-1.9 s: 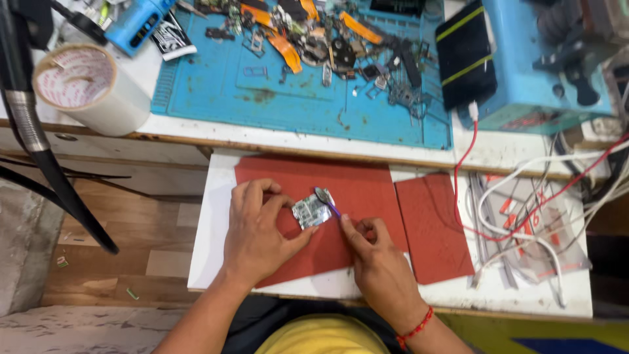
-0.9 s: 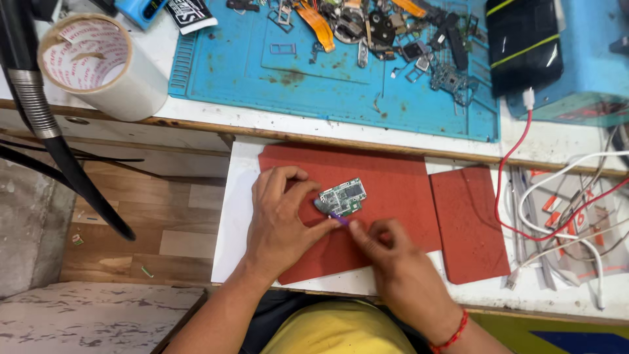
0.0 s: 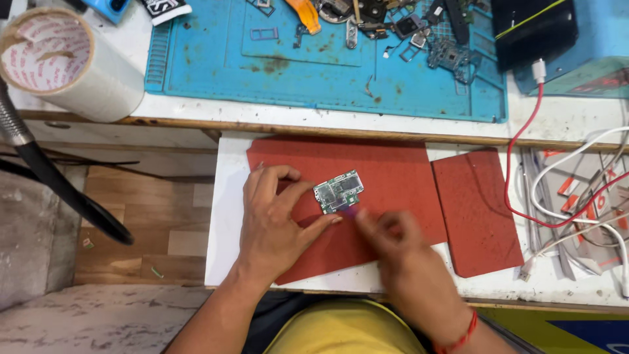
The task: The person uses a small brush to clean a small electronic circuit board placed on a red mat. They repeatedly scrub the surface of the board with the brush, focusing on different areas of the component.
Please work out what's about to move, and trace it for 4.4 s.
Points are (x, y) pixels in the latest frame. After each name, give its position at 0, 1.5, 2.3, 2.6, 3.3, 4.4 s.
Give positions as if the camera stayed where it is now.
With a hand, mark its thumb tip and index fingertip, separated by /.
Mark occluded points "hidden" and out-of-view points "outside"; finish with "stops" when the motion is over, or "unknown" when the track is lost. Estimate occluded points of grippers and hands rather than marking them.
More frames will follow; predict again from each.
purple toothbrush: (351, 211) (341, 212) (337, 199) (335, 213) (337, 213) (349, 221)
right hand: (390, 256)/(361, 211) (381, 254)/(352, 217) (377, 244)/(348, 208) (375, 256)/(347, 219) (380, 248)/(350, 216) (379, 281)/(362, 223)

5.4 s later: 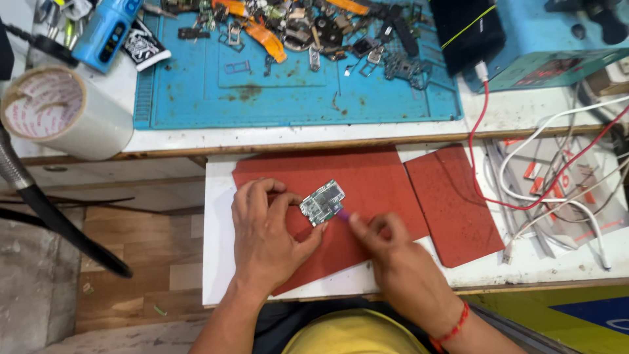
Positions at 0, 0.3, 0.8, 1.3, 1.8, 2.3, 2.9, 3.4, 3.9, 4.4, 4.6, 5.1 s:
purple toothbrush: (343, 213) (342, 219) (329, 220) (340, 209) (345, 194) (320, 205) (325, 225) (338, 208) (344, 202) (332, 213) stops
right hand: (378, 248)/(356, 214) (379, 261)/(352, 223) (376, 255)/(338, 221) (376, 242)/(348, 209) (375, 228)/(354, 196) (363, 245)/(335, 215) (372, 266)/(335, 227) (375, 241)/(347, 208) (375, 240)/(352, 203) (373, 255)/(344, 218) (372, 252)/(341, 214) (378, 252)/(338, 216)

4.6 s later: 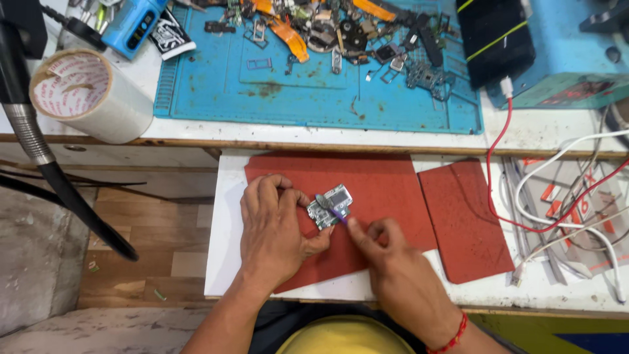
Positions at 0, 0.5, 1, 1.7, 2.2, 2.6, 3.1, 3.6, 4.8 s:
purple toothbrush: (340, 216) (336, 219) (338, 209) (347, 210) (340, 214) (341, 221) (357, 211) (367, 197) (352, 204)
small green circuit board: (330, 206) (331, 203) (329, 203) (331, 206) (326, 207) (327, 203) (336, 204) (336, 199) (336, 192)
left hand: (326, 230)/(304, 203) (328, 230)/(304, 202) (326, 231)/(298, 215) (324, 232)/(297, 220) (322, 233)/(309, 228) (321, 239)/(317, 229) (327, 233)/(311, 193) stops
right hand: (377, 260)/(349, 219) (383, 260)/(346, 220) (375, 240)/(350, 210) (388, 235)/(359, 206) (375, 247)/(348, 217) (380, 263)/(353, 222) (390, 248)/(367, 213) (395, 236)/(377, 201) (387, 242)/(358, 205)

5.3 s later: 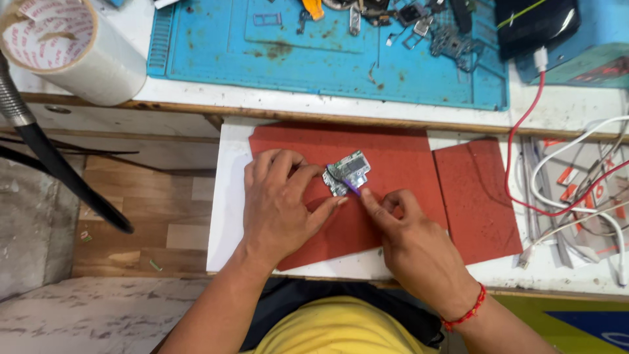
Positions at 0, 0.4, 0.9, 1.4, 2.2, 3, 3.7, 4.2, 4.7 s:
purple toothbrush: (354, 188) (366, 190) (348, 191) (355, 192) (365, 182) (347, 198) (349, 196) (354, 204) (349, 183)
right hand: (394, 232)/(363, 191) (407, 233)/(378, 190) (396, 235)/(360, 192) (397, 225)/(365, 191) (397, 221)/(375, 183) (390, 233)/(358, 200) (397, 234)/(363, 198) (402, 245)/(366, 201) (391, 226)/(368, 191)

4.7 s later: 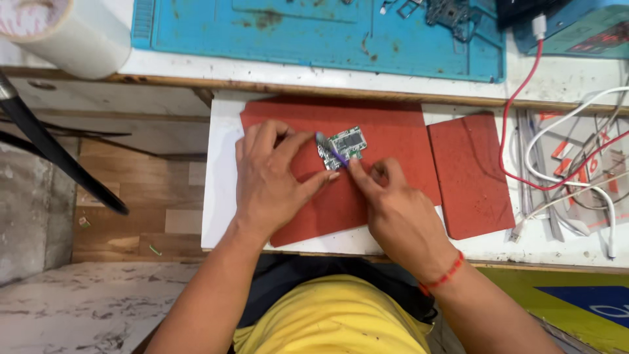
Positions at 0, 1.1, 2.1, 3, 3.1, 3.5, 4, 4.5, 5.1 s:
purple toothbrush: (341, 158) (350, 162) (310, 160) (322, 185) (298, 164) (319, 176) (330, 182) (314, 178) (308, 165)
left hand: (333, 178)/(310, 136) (331, 179)/(315, 149) (317, 167)/(332, 164) (299, 214)/(309, 183) (276, 207)/(281, 175) (299, 217)/(302, 187) (311, 222)/(314, 192) (295, 211)/(298, 189) (299, 202)/(303, 183)
right hand: (384, 201)/(360, 166) (381, 207)/(357, 165) (324, 211)/(325, 177) (350, 171)/(348, 133) (352, 170)/(349, 136) (354, 166)/(349, 133) (356, 156)/(349, 132) stops

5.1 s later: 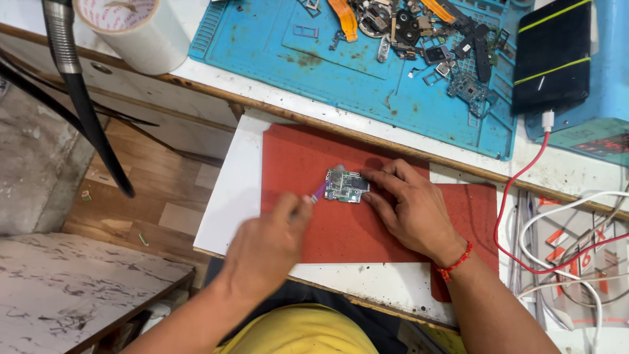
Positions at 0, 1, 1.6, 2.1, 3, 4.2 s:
purple toothbrush: (319, 193) (317, 201) (328, 209) (332, 208) (327, 212) (328, 205)

